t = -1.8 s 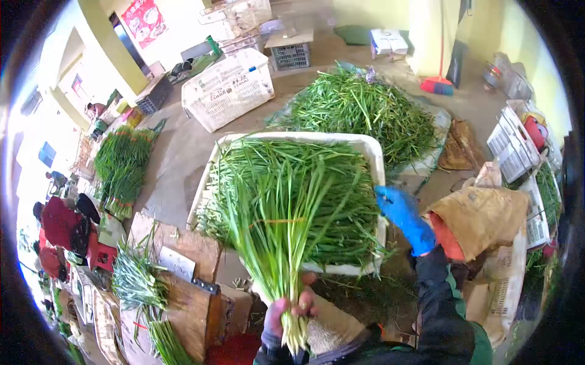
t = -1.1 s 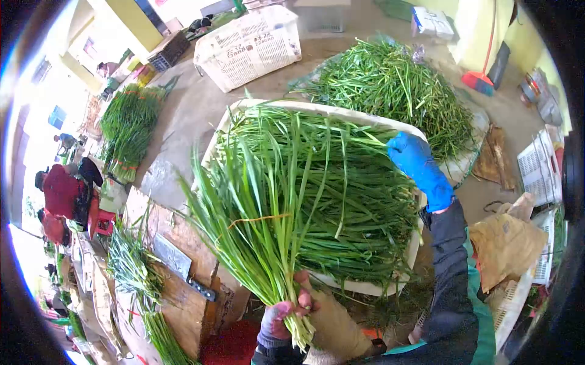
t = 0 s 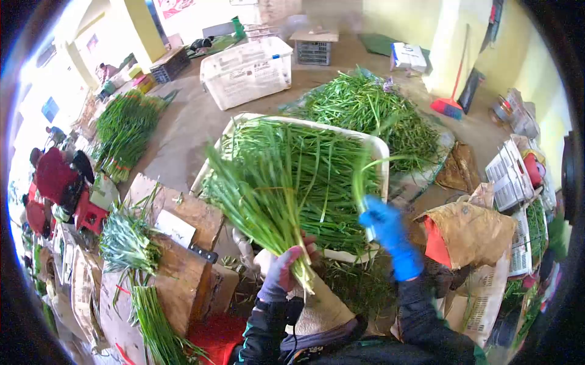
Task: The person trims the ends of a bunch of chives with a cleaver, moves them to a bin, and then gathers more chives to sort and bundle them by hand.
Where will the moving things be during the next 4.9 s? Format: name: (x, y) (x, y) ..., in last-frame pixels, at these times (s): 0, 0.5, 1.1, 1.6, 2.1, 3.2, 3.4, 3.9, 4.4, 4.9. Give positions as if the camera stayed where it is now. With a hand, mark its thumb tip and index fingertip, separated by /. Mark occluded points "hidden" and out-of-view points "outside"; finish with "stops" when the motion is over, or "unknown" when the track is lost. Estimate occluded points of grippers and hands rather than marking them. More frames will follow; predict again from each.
bunch of broad-leaved chives: (265, 210) (265, 210) (375, 164) (385, 180) (390, 187) (370, 210) (374, 216) (399, 222) (386, 219) (432, 231)
left hand: (299, 249)/(301, 234) (298, 250)/(300, 238) (369, 275)/(353, 232) (322, 212)/(311, 182) (354, 233)/(364, 230) (367, 256)/(355, 245) (371, 256)/(365, 247) (353, 248)/(348, 235) (328, 222)/(326, 213) (306, 213)/(305, 209)
right hand: (364, 213)/(363, 203) (317, 249)/(318, 236) (365, 218)/(373, 193) (375, 223)/(377, 205) (380, 230)/(378, 219) (366, 251)/(370, 237) (369, 258)/(371, 245) (390, 260)/(393, 239) (382, 268)/(383, 249) (425, 270)/(426, 257)

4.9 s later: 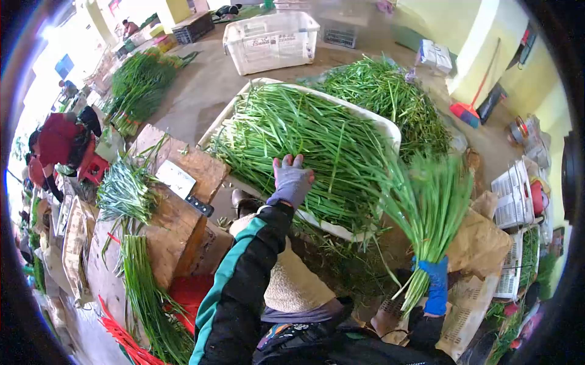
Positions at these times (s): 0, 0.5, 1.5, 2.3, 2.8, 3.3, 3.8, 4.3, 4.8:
bunch of broad-leaved chives: (431, 224) (477, 192) (504, 156) (132, 159) (115, 152) (154, 259) (152, 254) (160, 258) (158, 263)
black-handled cleaver: (182, 184) (182, 184) (182, 184) (182, 184) (182, 184) (182, 184) (182, 184) (199, 180) (187, 196)
left hand: (310, 180)/(309, 177) (329, 210)/(329, 179) (507, 289)/(524, 183) (121, 209)/(121, 195) (117, 197)/(112, 183) (152, 333)/(145, 325) (168, 241)/(138, 209) (168, 246)/(149, 217) (173, 252)/(150, 224)
right hand: (418, 262)/(422, 249) (459, 228)/(465, 212) (406, 224)/(429, 194) (124, 219)/(119, 193) (114, 198)/(111, 181) (155, 264)/(135, 241) (192, 213)/(194, 189) (204, 199)/(204, 179) (197, 215)/(190, 197)

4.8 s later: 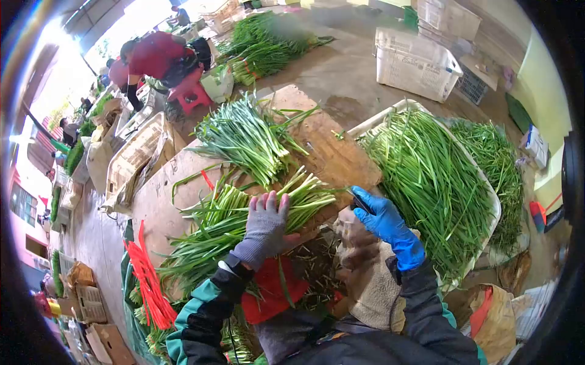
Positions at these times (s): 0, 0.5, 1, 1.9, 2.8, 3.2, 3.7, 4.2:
bunch of broad-leaved chives: (242, 226) (261, 229) (261, 229) (261, 229) (246, 224) (246, 230) (265, 236) (265, 236)
black-handled cleaver: (340, 185) (324, 186) (325, 190) (324, 190) (338, 204) (334, 199) stops
left hand: (296, 234)/(284, 194) (284, 186)/(277, 175) (293, 184)/(292, 173) (290, 192)/(283, 181) (297, 218)/(280, 182) (303, 211)/(287, 194) (286, 188)/(286, 184) (293, 192)/(290, 186)
right hand: (356, 213)/(355, 191) (349, 225)/(347, 204) (351, 228)/(348, 205) (356, 219)/(351, 201) (354, 238)/(351, 219) (349, 243)/(348, 221) stops

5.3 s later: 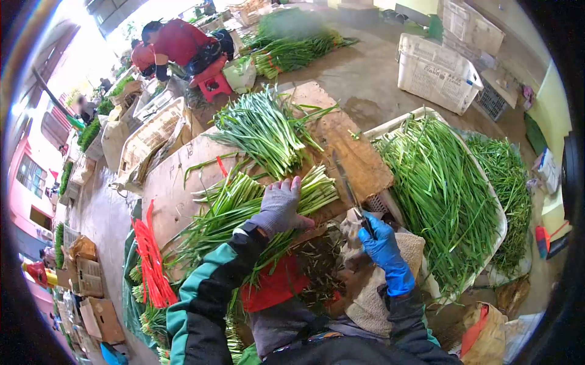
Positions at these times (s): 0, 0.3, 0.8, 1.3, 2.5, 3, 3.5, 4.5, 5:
bunch of broad-leaved chives: (251, 219) (248, 221) (248, 222) (250, 224) (247, 229) (249, 232) (249, 235) (251, 241) (417, 163)
black-handled cleaver: (347, 187) (342, 182) (328, 194) (321, 193) (340, 157) (333, 151) stops
bunch of slender trimmed chives: (229, 196) (229, 196) (229, 196) (229, 196) (229, 196) (229, 196) (229, 196) (229, 196) (219, 221)
left hand: (311, 224)/(296, 177) (307, 217)/(297, 185) (306, 216)/(299, 189) (306, 217)/(300, 191) (295, 248)/(286, 194) (295, 240)/(290, 197) (292, 246)/(293, 205) (225, 211)/(207, 186) (242, 234)/(209, 204)
right hand: (360, 230)/(362, 211) (356, 233)/(359, 214) (350, 241)/(351, 228) (336, 230)/(341, 225) (352, 191)/(355, 176) (347, 180)/(351, 160) (313, 225)/(314, 187) (312, 237)/(303, 215) (411, 240)/(427, 220)

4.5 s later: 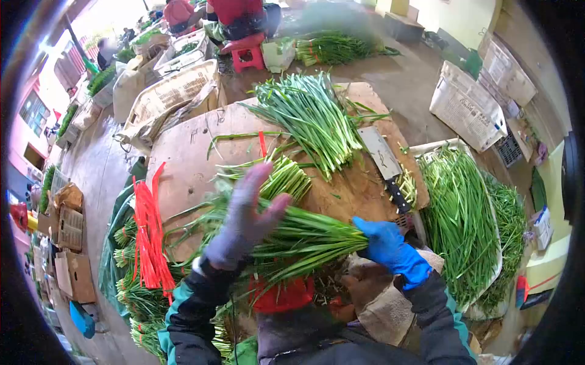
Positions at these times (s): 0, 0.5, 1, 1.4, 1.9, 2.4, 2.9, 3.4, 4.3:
bunch of broad-leaved chives: (292, 237) (465, 192) (460, 200) (476, 206) (482, 206) (473, 166) (317, 223) (337, 263) (478, 281)
bunch of slender trimmed chives: (274, 187) (257, 206) (256, 205) (345, 165) (368, 197) stops
left hand: (285, 201)/(269, 167) (278, 227)/(247, 185) (266, 227)/(257, 198) (357, 179)/(357, 154) (390, 185)/(381, 145) (365, 295)/(369, 242) (342, 278)/(347, 258) (312, 246)/(352, 233) (320, 194)/(348, 193)
right hand: (358, 244)/(355, 219) (441, 262)/(455, 246) (435, 271)/(451, 255) (446, 266)/(460, 255) (458, 264)/(464, 254) (453, 241)/(459, 224) (358, 305)/(362, 281) (346, 341)/(345, 318) (445, 334)/(454, 321)

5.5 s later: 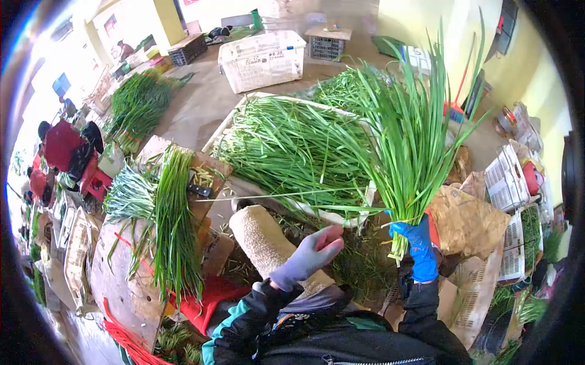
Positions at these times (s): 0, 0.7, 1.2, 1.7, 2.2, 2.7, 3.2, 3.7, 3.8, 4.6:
bunch of broad-leaved chives: (409, 160) (392, 176) (392, 189) (386, 203) (430, 174) (440, 141) (368, 164) (341, 180) (349, 181) (344, 175)
left hand: (342, 248)/(342, 232) (332, 194)/(337, 189) (249, 140)/(253, 137) (184, 108)/(186, 109) (283, 120)/(287, 122) (381, 277)/(384, 250) (372, 230)/(368, 217) (359, 240)/(355, 229) (358, 248)/(349, 227) (343, 178)/(359, 178)
right hand: (393, 226)/(397, 210) (391, 236)/(397, 214) (395, 241)/(399, 222) (395, 250)/(400, 240) (419, 224)/(424, 215) (422, 193)/(428, 182) (361, 216)/(362, 205) (347, 232)/(348, 223) (345, 237)/(348, 224) (358, 245)/(358, 225)

